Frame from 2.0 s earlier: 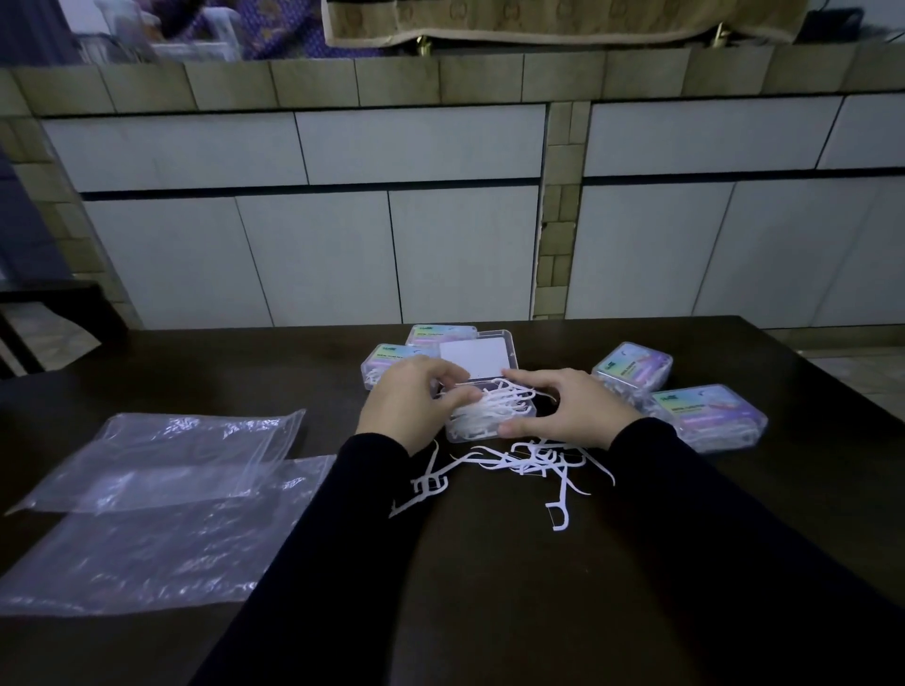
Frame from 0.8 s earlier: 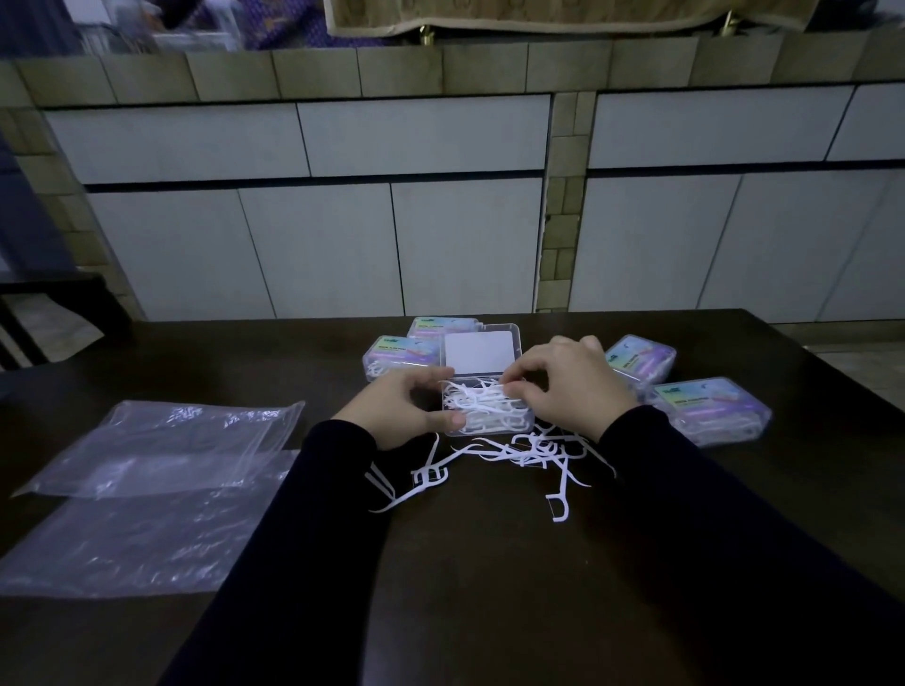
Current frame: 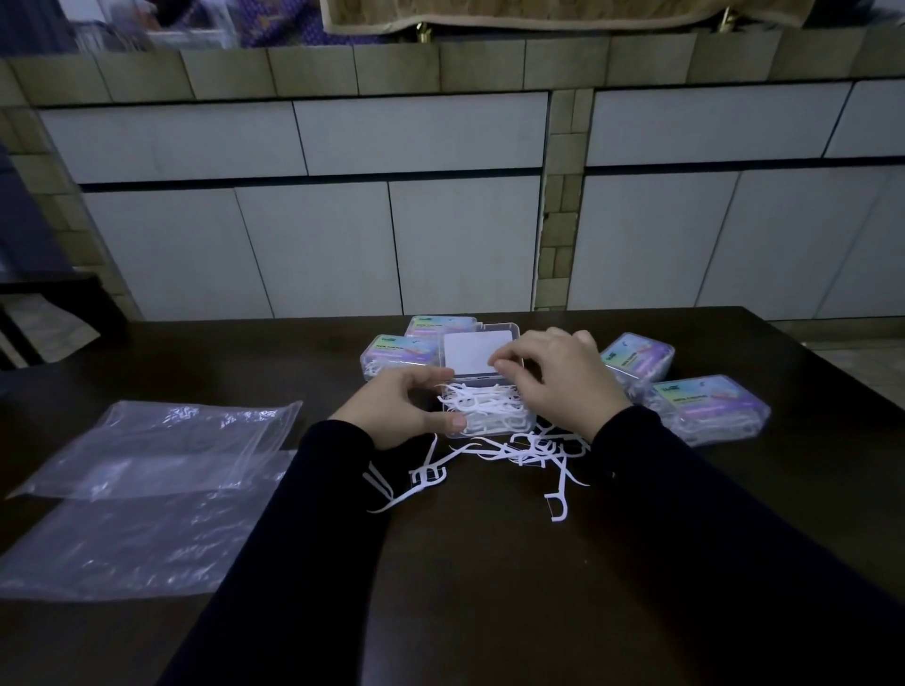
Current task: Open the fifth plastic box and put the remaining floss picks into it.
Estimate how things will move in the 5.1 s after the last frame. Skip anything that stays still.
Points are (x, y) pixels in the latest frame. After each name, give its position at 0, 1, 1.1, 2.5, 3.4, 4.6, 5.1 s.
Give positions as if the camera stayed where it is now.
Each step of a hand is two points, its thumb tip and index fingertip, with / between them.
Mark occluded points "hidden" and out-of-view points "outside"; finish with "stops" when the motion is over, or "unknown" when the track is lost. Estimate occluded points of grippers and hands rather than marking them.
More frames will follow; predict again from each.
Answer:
bunch of white floss picks: (530, 448) (530, 448) (530, 448) (537, 444) (501, 402) hidden hidden
white floss pick: hidden hidden hidden (488, 446) (469, 338) (479, 350) (493, 373)
left hand: (468, 424)/(456, 370) (475, 426)/(457, 378) (469, 415)/(453, 377) (482, 448)/(474, 454) (454, 359)/(451, 375) (464, 364)/(461, 374) (469, 380)/(468, 382)
right hand: (495, 352)/(487, 354) (463, 379)/(463, 367) (481, 374)/(487, 366) (560, 454)/(564, 438) (523, 385)/(516, 381) (496, 397)/(512, 349) (486, 419)/(516, 349)

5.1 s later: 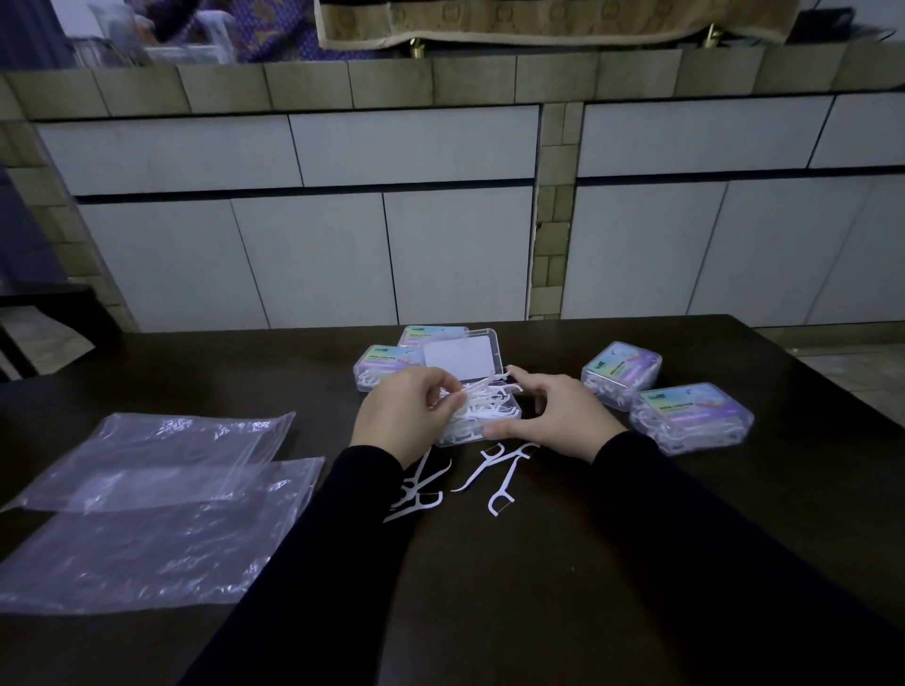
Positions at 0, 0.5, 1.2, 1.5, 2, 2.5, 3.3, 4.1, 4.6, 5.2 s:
small bunch of white floss picks: (417, 491) (417, 491) (417, 491) (417, 491) (417, 491) (410, 494) (398, 490) (393, 483) (405, 478) (410, 471)
small bunch of white floss picks: (499, 472) (499, 472) (499, 472) (499, 472) (499, 472) (494, 471) (441, 494) (429, 489) (433, 488) (450, 474)
left hand: (461, 389)/(459, 391) (455, 391)/(456, 389) (432, 375)/(442, 363) (459, 389)/(467, 374) (435, 381)/(440, 380) (408, 501)/(396, 464) (411, 514)/(390, 485) (388, 496)/(385, 487) (391, 479)/(433, 447) (411, 476)/(409, 463)
right hand: (477, 428)/(507, 358) (470, 427)/(498, 369) (473, 424)/(495, 369) (471, 423)/(493, 372) (464, 428)/(503, 358) (495, 475)/(464, 449) (447, 480)/(397, 446) (438, 474)/(387, 447) (438, 482)/(438, 479) (469, 471)/(469, 479)

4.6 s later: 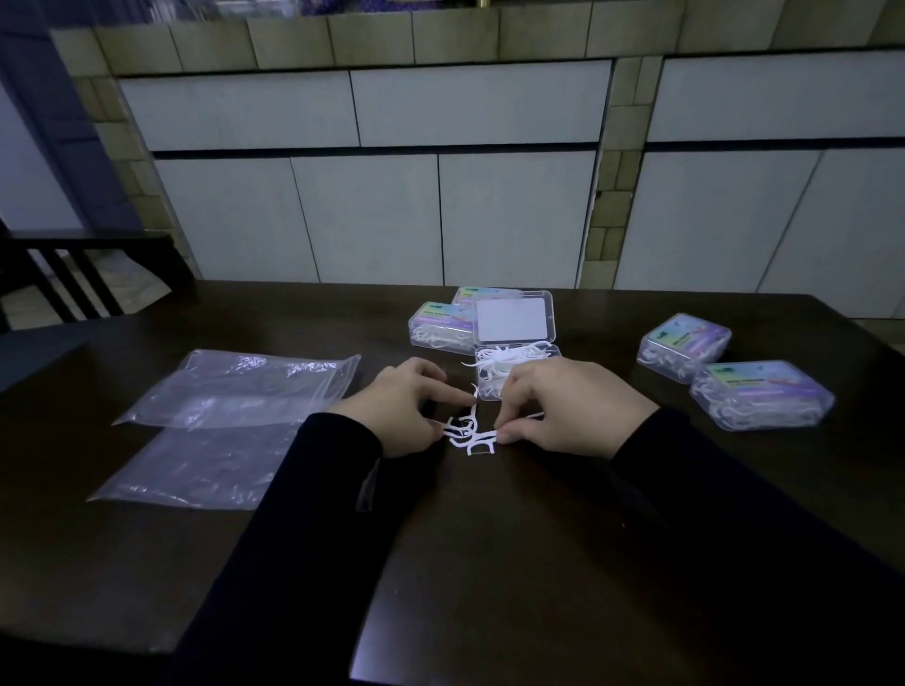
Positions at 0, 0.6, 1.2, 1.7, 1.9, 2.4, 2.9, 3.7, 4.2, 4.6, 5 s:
small bunch of white floss picks: (458, 426) (462, 419) (466, 418) (475, 414) (481, 420) (477, 410) (473, 339) (532, 334) hidden hidden hidden
small bunch of white floss picks: (482, 440) (499, 429) (507, 433) (533, 402) (533, 411) (524, 420) (523, 361) hidden hidden hidden hidden
left hand: (443, 427)/(486, 400) (462, 426)/(462, 413) (462, 426)/(453, 418) (472, 415)/(462, 412) (477, 425)/(468, 419) (478, 406)/(472, 393) (486, 335)/(482, 330) (538, 327)/(532, 323) (505, 319)/(497, 308) (492, 376)/(476, 349) (502, 382)/(485, 352)
right hand: (489, 433)/(489, 432) (519, 427)/(519, 434) (526, 432)/(519, 428) (543, 397)/(547, 399) (547, 407)/(547, 404) (543, 407)/(553, 409) (541, 354)/(537, 354) (529, 383)/(545, 319) (531, 380)/(541, 326) stops

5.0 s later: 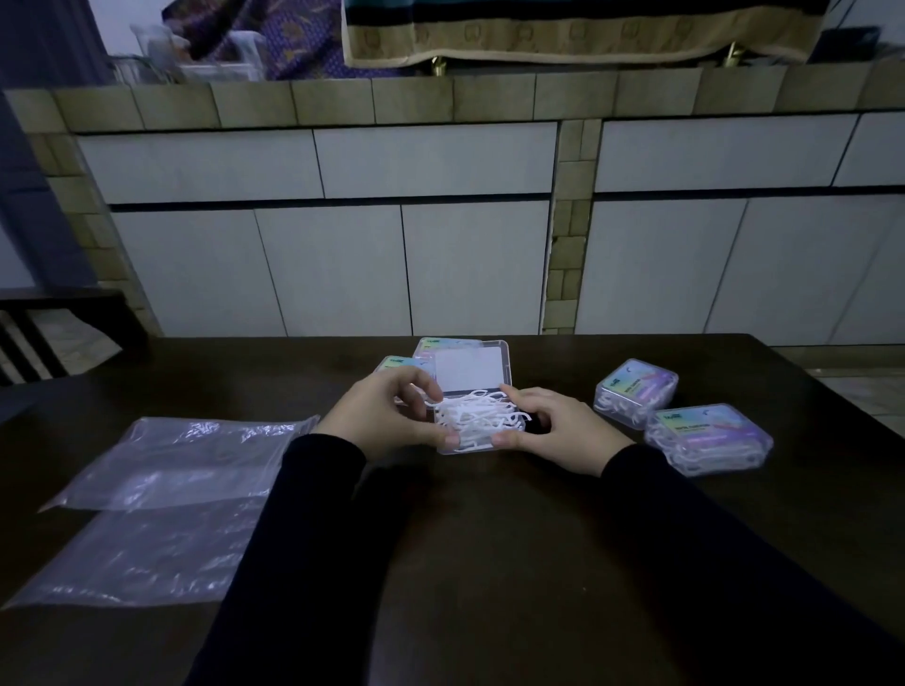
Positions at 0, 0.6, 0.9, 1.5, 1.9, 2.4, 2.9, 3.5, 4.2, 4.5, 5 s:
left hand: (461, 441)/(443, 410) (471, 390)/(462, 396) (512, 408)/(502, 408) (515, 415)/(514, 408) (444, 403)/(433, 396) (430, 392)/(432, 386) (434, 416)/(424, 422) (443, 411)/(438, 415) (449, 387)/(445, 368) (435, 400)/(430, 371) (442, 391)/(424, 361)
right hand: (487, 433)/(499, 381) (488, 434)/(498, 384) (481, 438)/(478, 405) (496, 453)/(496, 379) (493, 448)/(498, 373) (493, 448)/(498, 373) (492, 448)/(498, 372) (492, 450)/(496, 374) (511, 415)/(494, 385) (523, 420)/(496, 387) (510, 411)/(494, 381)

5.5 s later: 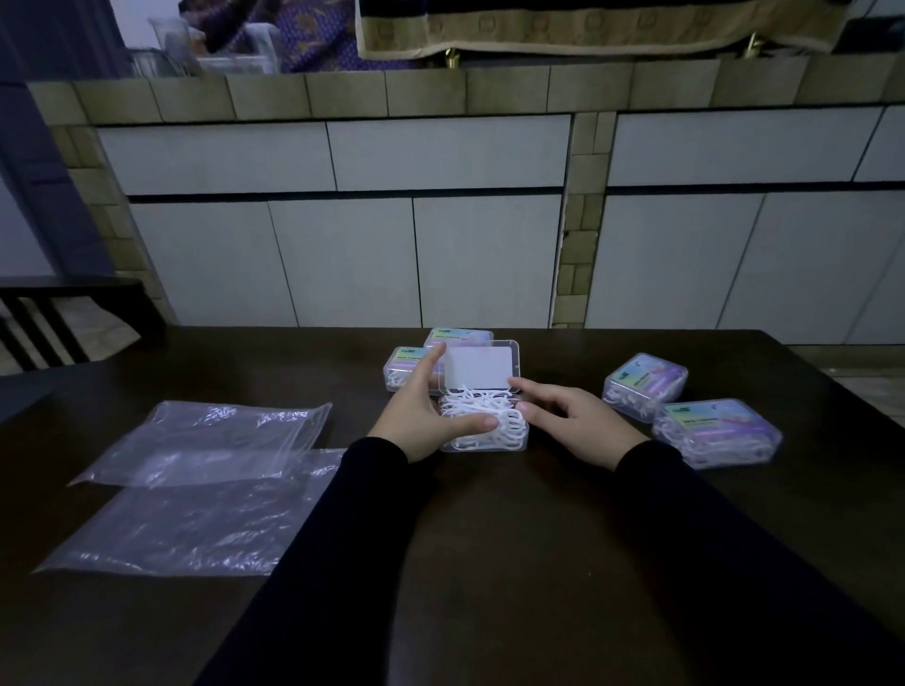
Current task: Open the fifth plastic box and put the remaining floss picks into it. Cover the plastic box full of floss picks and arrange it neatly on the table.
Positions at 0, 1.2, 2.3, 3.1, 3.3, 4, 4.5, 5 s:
clear plastic floss pick box: (482, 402) (484, 415) (482, 425) (483, 419) (484, 418) (488, 413) (488, 412) (482, 409)
left hand: (497, 419)/(446, 340) (481, 426)/(482, 408) (492, 443)/(482, 415) (475, 432)/(482, 401) (464, 427)/(476, 398) (455, 419)/(447, 400) (482, 416)/(483, 409) (417, 378)/(428, 347)
right hand: (515, 403)/(507, 373) (521, 427)/(513, 374) (521, 430)/(510, 394) (512, 438)/(511, 385) (511, 436)/(510, 385) (513, 432)/(513, 385) (514, 431)/(512, 384) (474, 422)/(469, 389)

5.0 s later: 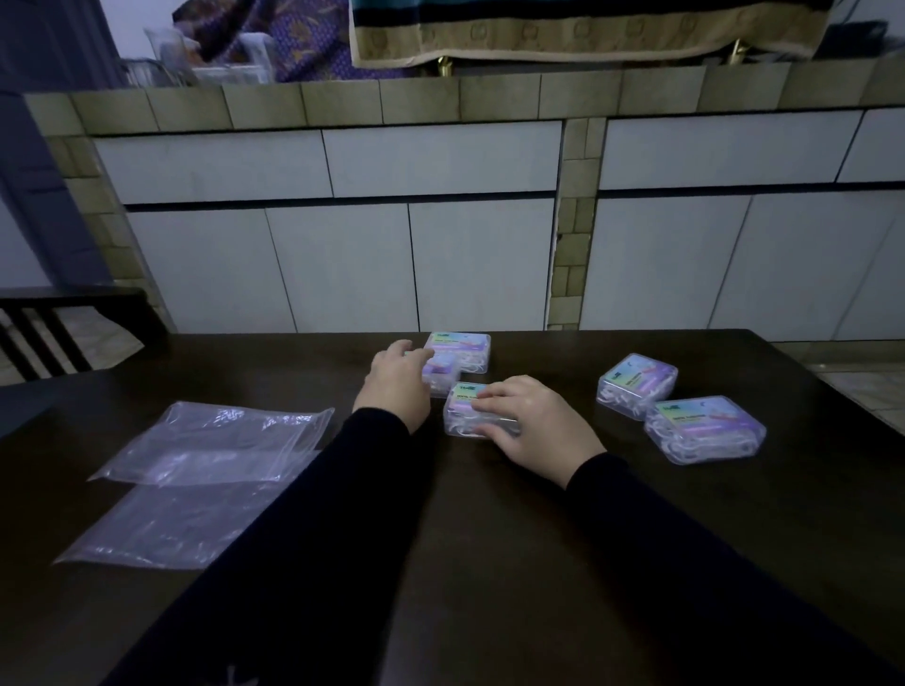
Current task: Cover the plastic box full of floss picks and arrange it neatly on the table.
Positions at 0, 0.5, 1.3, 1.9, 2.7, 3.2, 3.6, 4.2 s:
clear plastic floss pick box: (481, 410) (439, 400) (344, 341) (343, 335) stops
clear plastic floss pick box: (427, 372) (380, 379) (293, 340) stops
clear plastic floss pick box: (458, 351) (458, 351) (458, 351) (458, 351) (458, 348) (461, 353) (441, 349) (415, 338)
clear plastic floss pick box: (636, 385) (636, 385) (636, 385) (636, 385) (636, 385) (596, 368) (550, 361) (477, 335)
left hand: (418, 382)/(428, 351) (363, 375)/(362, 377) (283, 342)/(287, 342) (292, 344)/(288, 335) (477, 359)/(469, 330) (475, 364)/(474, 343) (449, 356)/(453, 342) (440, 354)/(428, 324)
right hand: (474, 422)/(469, 392) (431, 410)/(426, 382) (344, 349)/(341, 338) (337, 341)/(340, 326) (563, 358)/(558, 320) (553, 393)/(559, 355) (531, 379)/(533, 345) (471, 343)/(460, 317)

